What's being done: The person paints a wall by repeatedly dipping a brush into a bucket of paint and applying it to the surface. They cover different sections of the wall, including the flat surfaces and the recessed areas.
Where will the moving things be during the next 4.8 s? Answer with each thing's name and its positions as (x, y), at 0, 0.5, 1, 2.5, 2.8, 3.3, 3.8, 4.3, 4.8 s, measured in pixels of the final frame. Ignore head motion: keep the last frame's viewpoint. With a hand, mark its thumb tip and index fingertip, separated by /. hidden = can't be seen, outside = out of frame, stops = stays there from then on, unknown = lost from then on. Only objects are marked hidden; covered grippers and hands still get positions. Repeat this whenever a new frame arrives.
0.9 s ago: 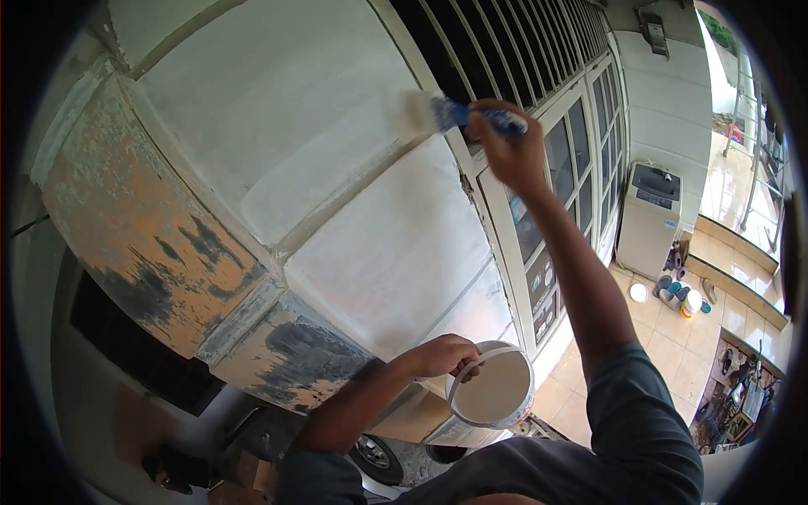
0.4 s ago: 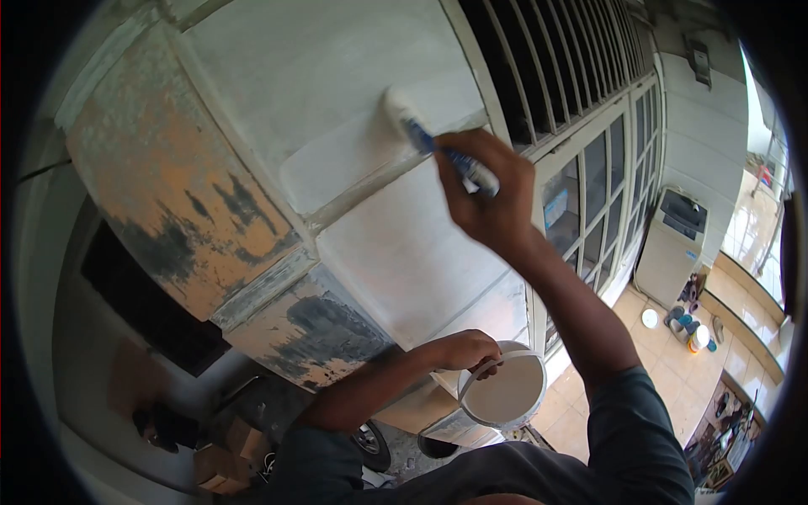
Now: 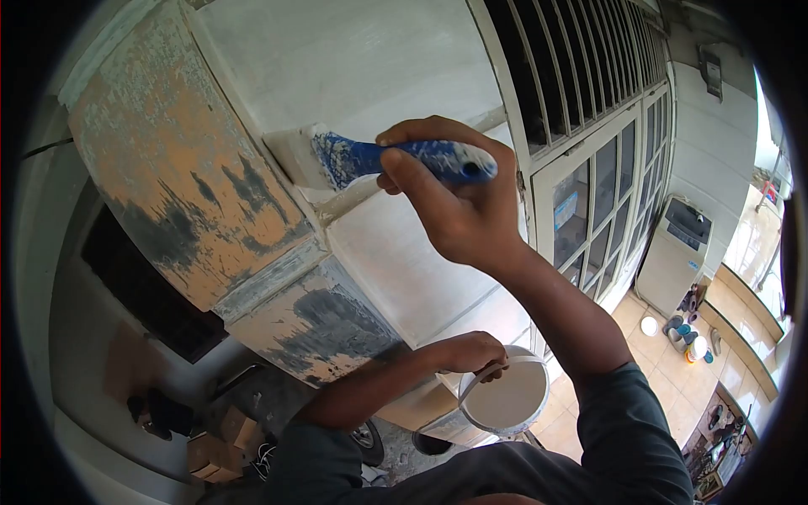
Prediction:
blue-handled paintbrush: (369, 159) (546, 105) (419, 187) (549, 33) (346, 80) (377, 35) outside outside outside
right hand: (391, 165)/(388, 155) (548, 115)/(553, 107) (441, 190)/(435, 180) (563, 36)/(564, 31) (362, 90)/(357, 75) (398, 21)/(396, 27) outside outside outside

